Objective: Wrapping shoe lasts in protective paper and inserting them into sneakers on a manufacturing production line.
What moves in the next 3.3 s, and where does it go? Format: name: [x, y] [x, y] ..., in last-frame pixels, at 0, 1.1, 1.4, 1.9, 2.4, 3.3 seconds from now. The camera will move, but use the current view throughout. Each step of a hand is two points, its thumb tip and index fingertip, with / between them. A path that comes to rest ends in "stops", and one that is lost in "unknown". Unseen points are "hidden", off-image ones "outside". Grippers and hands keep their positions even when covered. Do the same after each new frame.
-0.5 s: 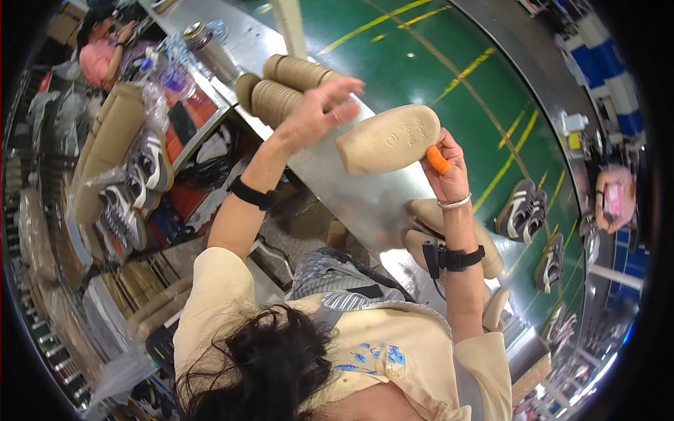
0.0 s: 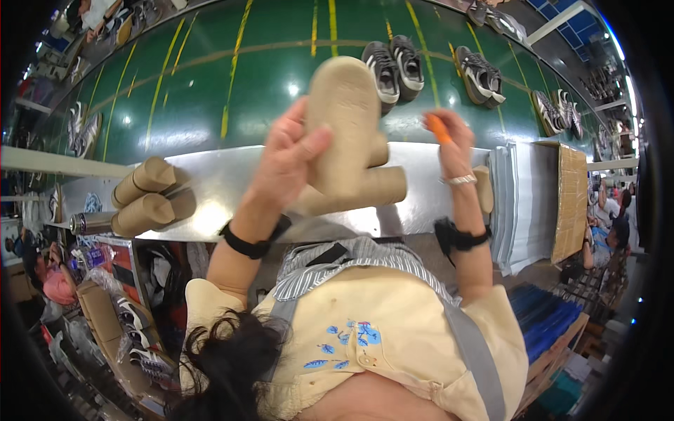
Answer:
tan molded paper shoe insert: [343, 124] [385, 144] hidden hidden hidden hidden
long stack of tan paper shoe inserts: [375, 151] [313, 157] [343, 154] [346, 151] [380, 146] [367, 143]
left hand: [334, 130]/[339, 100] [274, 163]/[255, 153] [303, 163]/[279, 146] [271, 157]/[276, 152] [334, 143]/[315, 126] [280, 154]/[277, 140]
right hand: [433, 124]/[431, 117] [393, 160]/[380, 151] [409, 158]/[379, 160] [400, 161]/[386, 155] [418, 161]/[393, 151] [416, 168]/[408, 157]

